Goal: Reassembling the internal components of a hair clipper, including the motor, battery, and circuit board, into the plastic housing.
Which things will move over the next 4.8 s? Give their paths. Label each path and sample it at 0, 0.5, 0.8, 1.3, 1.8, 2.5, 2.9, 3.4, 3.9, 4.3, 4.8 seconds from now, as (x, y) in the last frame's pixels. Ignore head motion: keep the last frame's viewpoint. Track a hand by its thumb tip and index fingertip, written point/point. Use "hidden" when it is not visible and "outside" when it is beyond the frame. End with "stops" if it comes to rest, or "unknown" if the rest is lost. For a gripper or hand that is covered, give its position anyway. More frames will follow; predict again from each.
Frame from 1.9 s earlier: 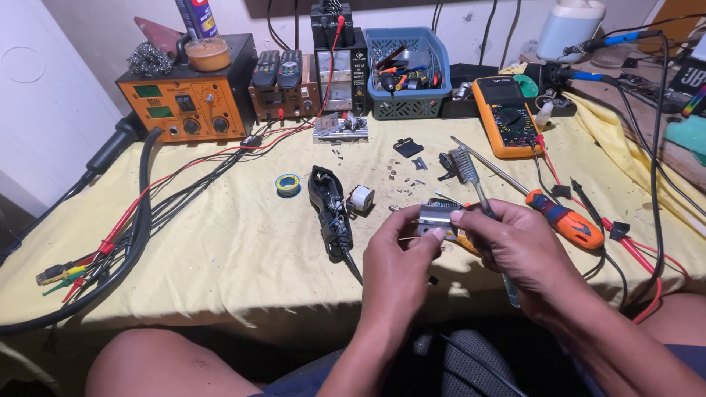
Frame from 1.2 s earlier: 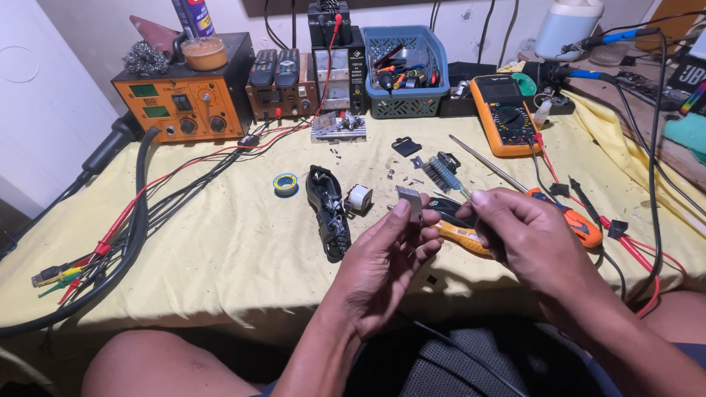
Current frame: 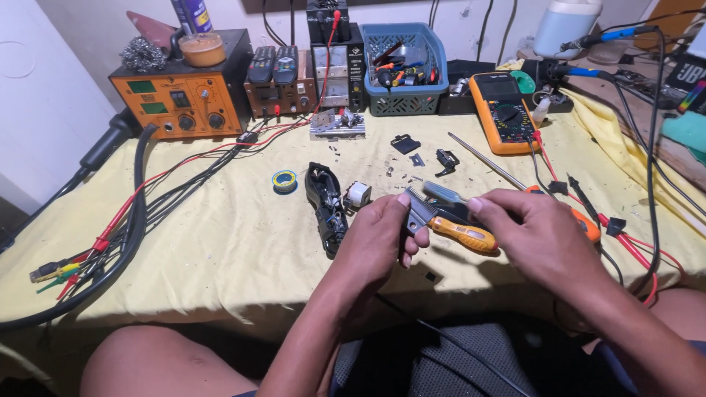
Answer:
toothbrush: (463, 202) (467, 203) (458, 204) (462, 196) (464, 200) (464, 209) (446, 218) (450, 216) (471, 212) (470, 226) (468, 231)
large metal clipper blade: (418, 212) (412, 209) (407, 208) (410, 211) (409, 215) (401, 216) (407, 226) (411, 232) (397, 215) (388, 211) (395, 208)
left hand: (406, 194)/(424, 222) (401, 190)/(421, 220) (397, 194)/(411, 221) (401, 196)/(416, 216) (399, 200)/(416, 217) (399, 212)/(405, 210) (403, 213)/(416, 214) (408, 220)/(421, 221) (402, 213)/(396, 215) (397, 207)/(380, 211) (380, 195)/(396, 198)
right hand: (474, 202)/(477, 230) (478, 201)/(470, 230) (469, 203)/(456, 233) (475, 200)/(462, 222) (480, 201)/(469, 224) (472, 209)/(453, 226) (454, 216)/(453, 244) (456, 215)/(451, 233) (478, 208)/(461, 230) (474, 218)/(457, 241) (469, 223)/(456, 248)

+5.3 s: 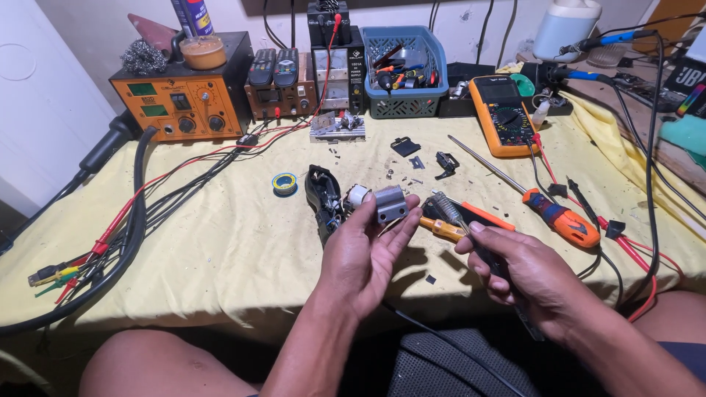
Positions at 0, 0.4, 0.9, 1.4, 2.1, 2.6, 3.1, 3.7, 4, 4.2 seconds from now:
toothbrush: (467, 229) (469, 221) (459, 199) (471, 141) (440, 121) (433, 129) (423, 142) (453, 181) (456, 199) (454, 213)
large metal clipper blade: (390, 205) (395, 209) (406, 208) (436, 157) (429, 139) stops
small metal clipper blade: (417, 162) (417, 162) (417, 162) (417, 162) (417, 162) (417, 162) (414, 160) (416, 191) (420, 213) (413, 216)
left hand: (375, 198)/(398, 197) (413, 219)/(389, 187) (426, 224)/(402, 184) (352, 167)/(336, 150) (301, 203)/(297, 190) (300, 203)/(297, 189) (300, 202)/(299, 189) (402, 189)/(408, 203) (407, 205)/(416, 218) (398, 209)/(411, 223)
right hand: (471, 226)/(460, 250) (474, 218)/(460, 240) (435, 215)/(434, 214) (455, 159)/(455, 172) (440, 135)/(443, 137) (428, 147)/(434, 147) (417, 167)/(433, 149) (418, 195)/(426, 204) (454, 190)/(435, 219) (465, 211)/(449, 236)

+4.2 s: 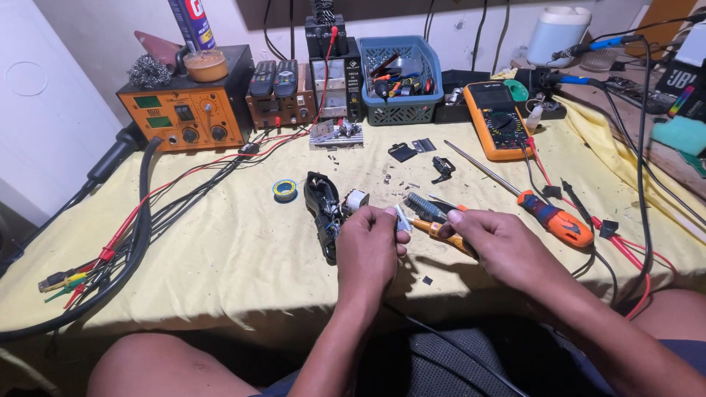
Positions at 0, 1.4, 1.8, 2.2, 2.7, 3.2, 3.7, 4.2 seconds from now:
toothbrush: (445, 217) (453, 238) (461, 227) (464, 225) (464, 230) (473, 221) (469, 221) (469, 212)
small metal clipper blade: (403, 219) (410, 225) (426, 230) (427, 233) (424, 235) (429, 230) (435, 228) (432, 220)
left hand: (391, 214)/(403, 227) (398, 221)/(408, 230) (426, 237)/(422, 236) (429, 239)/(426, 241) (427, 237)/(419, 230) (418, 227)/(421, 224) (430, 225)/(430, 225) (437, 228)/(411, 197)
right hand: (455, 214)/(441, 240) (461, 242)/(450, 268) (436, 241)/(433, 244) (436, 241)/(444, 248) (434, 244)/(441, 251) (442, 233)/(444, 233) (440, 232)/(438, 227) (446, 218)/(441, 228)

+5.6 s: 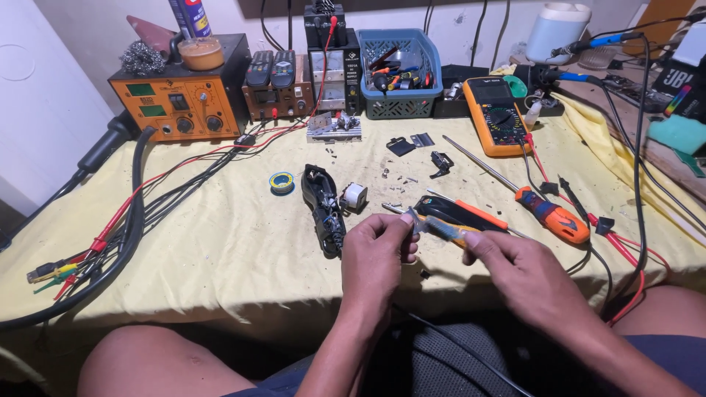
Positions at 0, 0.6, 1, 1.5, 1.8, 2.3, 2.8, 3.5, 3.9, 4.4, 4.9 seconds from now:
toothbrush: (459, 235) (460, 221) (466, 213) (458, 212) (491, 196) (478, 198) (480, 199) (476, 202) (478, 198) (470, 203) (487, 193)
small metal clipper blade: (415, 224) (428, 225) (437, 232) (415, 201) (415, 200) (417, 200) (435, 216) (446, 229) (448, 230) (443, 227) (440, 221)
left hand: (407, 216)/(414, 230) (422, 221)/(425, 224) (446, 245)/(440, 229) (413, 206)/(424, 211) (410, 202)/(431, 209) (414, 203)/(433, 211) (434, 214)/(444, 230) (445, 231)/(450, 252) (449, 233)/(454, 251) (444, 227)/(452, 242) (433, 218)/(440, 237)
right hand: (471, 237)/(469, 272) (451, 226)/(447, 247) (449, 231)/(460, 251) (466, 215)/(443, 238) (498, 196)/(477, 218) (468, 208)/(456, 217) (444, 209)/(447, 217) (440, 216)/(442, 224) (441, 209)/(446, 221) (436, 210)/(442, 226) (508, 203)/(468, 192)

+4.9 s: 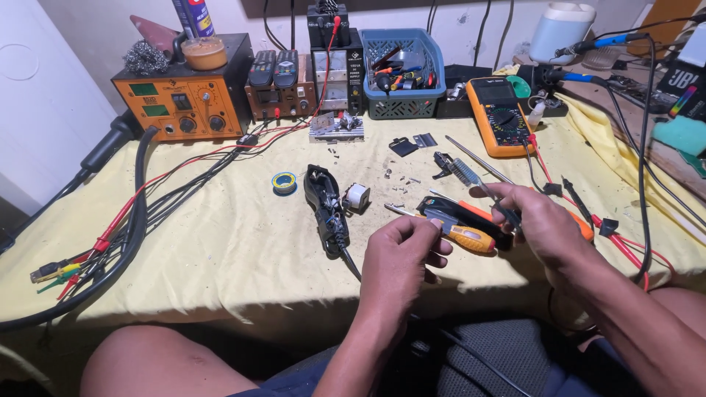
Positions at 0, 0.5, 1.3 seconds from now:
toothbrush: (490, 195) (492, 193) (480, 181)
small metal clipper blade: (443, 224) (436, 227) (423, 199)
left hand: (436, 220)/(443, 240) (433, 227)/(427, 230) (379, 205)/(376, 195)
right hand: (511, 205)/(470, 193) (503, 202)/(495, 193) (430, 206)/(425, 196)

